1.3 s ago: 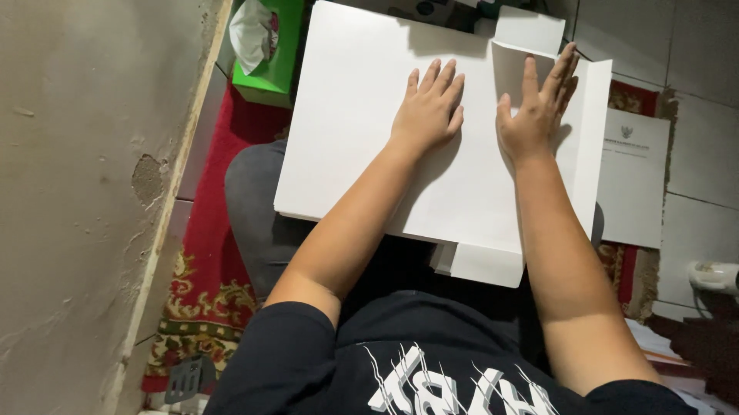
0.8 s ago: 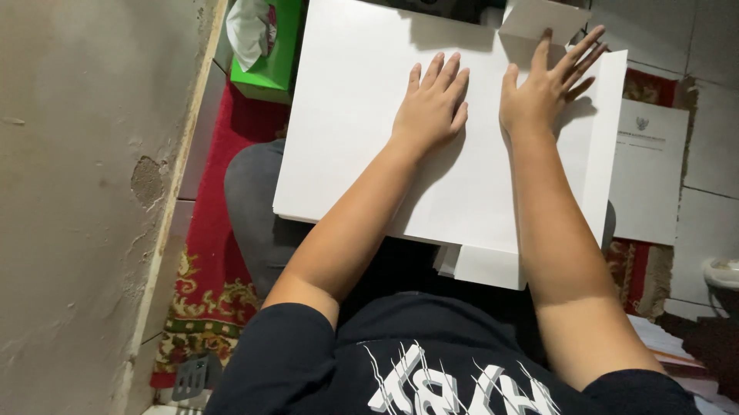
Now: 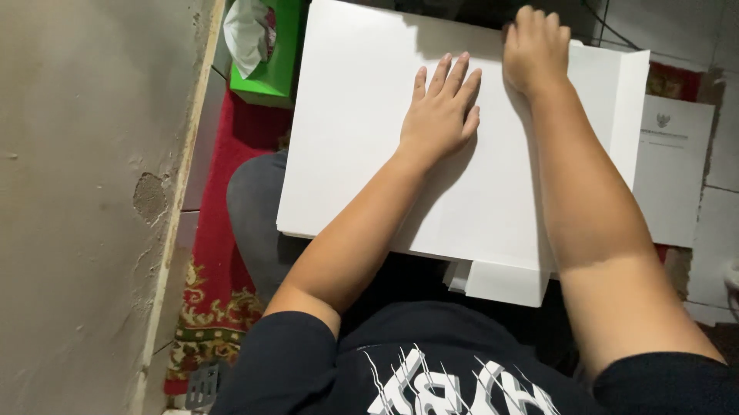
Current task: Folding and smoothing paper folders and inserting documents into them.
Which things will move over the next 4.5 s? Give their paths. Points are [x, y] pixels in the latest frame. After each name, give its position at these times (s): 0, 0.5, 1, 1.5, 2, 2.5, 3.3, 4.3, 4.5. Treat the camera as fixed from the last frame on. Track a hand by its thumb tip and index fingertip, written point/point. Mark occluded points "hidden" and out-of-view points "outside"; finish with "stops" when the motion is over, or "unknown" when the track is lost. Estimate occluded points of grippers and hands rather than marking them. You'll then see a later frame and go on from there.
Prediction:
left hand: [475, 110]/[477, 71] [471, 106]/[468, 64] [478, 142]/[477, 96] [471, 131]/[466, 91] [483, 68]/[470, 27] [465, 152]/[457, 111] [455, 160]/[462, 112] [498, 70]/[482, 52] [524, 78]/[511, 26]
right hand: [511, 27]/[521, 27] [560, 40]/[591, 4] [563, 139]/[593, 108] [563, 135]/[594, 106] [570, 134]/[601, 102] [560, 163]/[593, 140] [582, 52]/[624, 24] [569, 142]/[610, 107] [577, 134]/[601, 104]

